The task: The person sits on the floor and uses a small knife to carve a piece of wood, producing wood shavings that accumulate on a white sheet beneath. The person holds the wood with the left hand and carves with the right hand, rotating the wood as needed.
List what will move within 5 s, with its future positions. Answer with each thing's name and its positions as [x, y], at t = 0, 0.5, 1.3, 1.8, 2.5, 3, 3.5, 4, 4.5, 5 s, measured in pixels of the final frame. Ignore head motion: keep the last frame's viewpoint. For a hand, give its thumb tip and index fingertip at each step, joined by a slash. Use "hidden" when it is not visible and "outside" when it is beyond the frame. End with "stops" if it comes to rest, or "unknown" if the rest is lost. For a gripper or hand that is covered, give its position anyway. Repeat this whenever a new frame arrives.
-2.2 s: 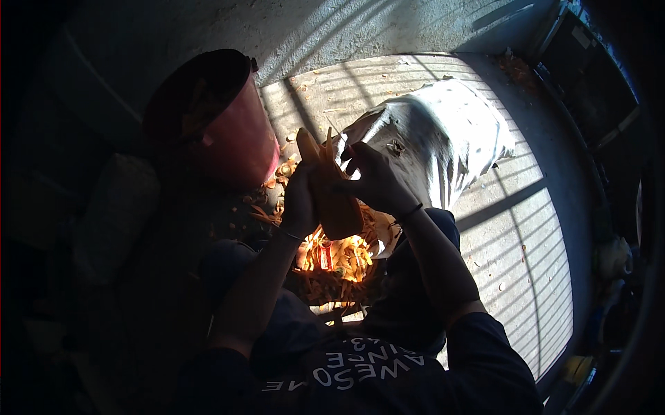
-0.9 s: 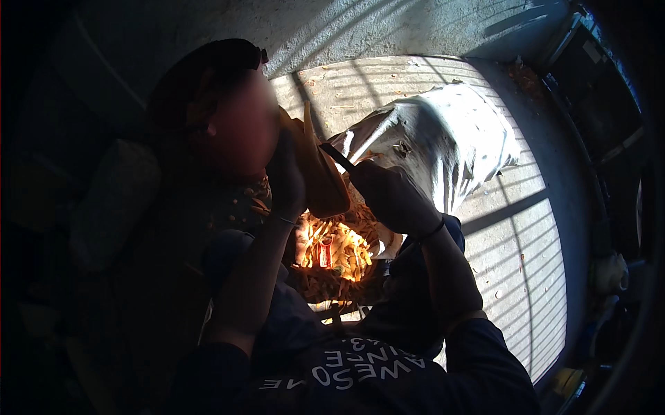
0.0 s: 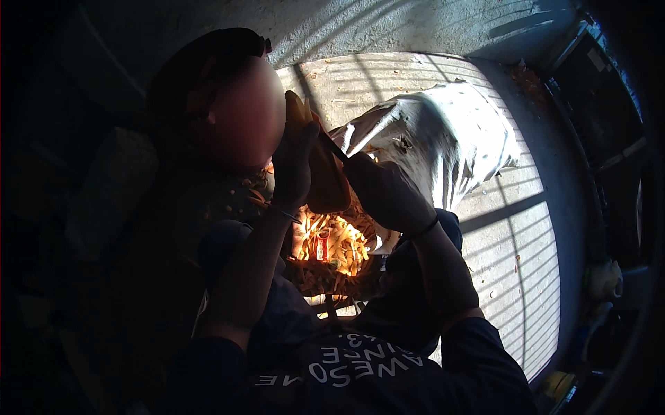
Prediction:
tapered piece of wood: [320, 161] [325, 161] [329, 164] [327, 165] [320, 154] [319, 157] [317, 156] [305, 147] [301, 147] [300, 146]
small knife with pink handle: [346, 161] [357, 148] [358, 153] [355, 156] [347, 159] [345, 162] [344, 163] [336, 167] [339, 174] [339, 173]
left hand: [310, 123]/[314, 120] [317, 131]/[322, 124] [329, 135]/[330, 130] [328, 133]/[328, 131] [319, 122]/[318, 121] [321, 125]/[318, 124] [318, 127]/[314, 125] [306, 119]/[300, 118] [302, 117]/[296, 117] [297, 116]/[293, 118]
right hand: [359, 182]/[352, 170] [368, 169]/[361, 163] [364, 172]/[363, 168] [359, 172]/[360, 172] [352, 177]/[347, 171] [349, 180]/[347, 174] [352, 184]/[342, 173] [349, 191]/[333, 175] [353, 194]/[337, 179] [356, 200]/[336, 181]

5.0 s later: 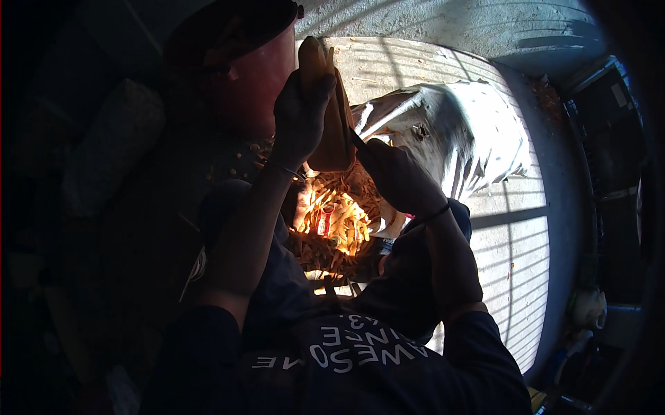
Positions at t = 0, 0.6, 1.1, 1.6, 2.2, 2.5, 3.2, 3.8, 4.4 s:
tapered piece of wood: [328, 110] [326, 110] [314, 98] [306, 101] [300, 101] [342, 126] [339, 137] [314, 172] [311, 189]
small knife with pink handle: [362, 145] [360, 148] [357, 153] [355, 155] [402, 129] [385, 132] [421, 139] [378, 178] [354, 202]
long thin wood shaving: hidden hidden hidden hidden hidden [353, 110] [382, 108] hidden hidden
left hand: [332, 79]/[325, 81] [332, 79]/[323, 80] [312, 64]/[306, 66] [298, 60]/[298, 67] [285, 50]/[279, 63] [346, 82]/[341, 93] [339, 94]/[350, 105] [326, 142]/[327, 143] [326, 159]/[332, 157]
right hand: [375, 176]/[358, 153] [366, 167]/[359, 156] [368, 173]/[356, 161] [361, 171]/[354, 158] [387, 150]/[393, 147] [363, 151]/[371, 147] [400, 136]/[400, 139] [375, 187]/[381, 175] [354, 207]/[367, 205]

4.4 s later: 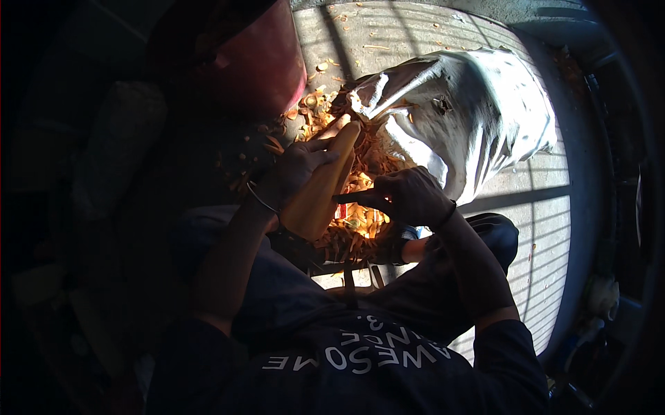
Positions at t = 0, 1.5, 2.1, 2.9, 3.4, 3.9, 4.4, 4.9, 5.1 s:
tapered piece of wood: [320, 185] [332, 218] [329, 195] [321, 189] [336, 186] [335, 198] [334, 203] stops
small knife with pink handle: [369, 197] [385, 211] [417, 188] [385, 189] [380, 203] [373, 216] [371, 219] [376, 214] [379, 212]
left hand: [335, 151]/[342, 146] [362, 203]/[370, 196] [352, 168]/[352, 164] [338, 155]/[345, 157] [355, 153]/[362, 154] [365, 170]/[368, 169] [365, 171]/[372, 174] [365, 178]/[374, 178] [367, 178]/[373, 178]
right hand: [369, 203]/[384, 199] [377, 219]/[392, 212] [398, 186]/[428, 187] [383, 194]/[392, 183] [381, 211]/[389, 206] [376, 219]/[380, 216] [374, 224]/[383, 219] [374, 221]/[381, 215] [376, 220]/[385, 213]

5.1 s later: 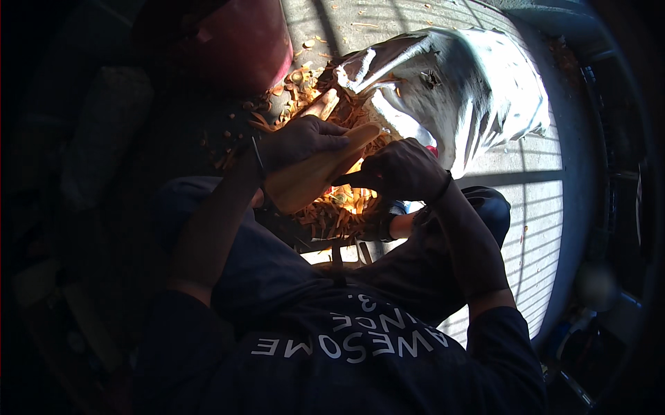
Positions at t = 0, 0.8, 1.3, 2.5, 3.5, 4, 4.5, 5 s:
tapered piece of wood: [316, 172] [318, 179] [317, 120] [328, 110] [332, 112] [328, 108] [323, 104] [313, 102]
small knife with pink handle: [362, 177] [374, 171] [373, 122] [351, 123] [353, 128] stops
left hand: [349, 142]/[356, 145] [350, 154]/[358, 153] [305, 89]/[313, 87] [319, 95]/[309, 78] [330, 97]/[313, 78] [323, 91]/[309, 77] [317, 87]/[305, 67] [301, 79]/[287, 61]
right hand: [359, 186]/[368, 179] [372, 176]/[388, 171] [371, 136]/[365, 132] [353, 140]/[360, 133] [353, 146]/[360, 139] stops

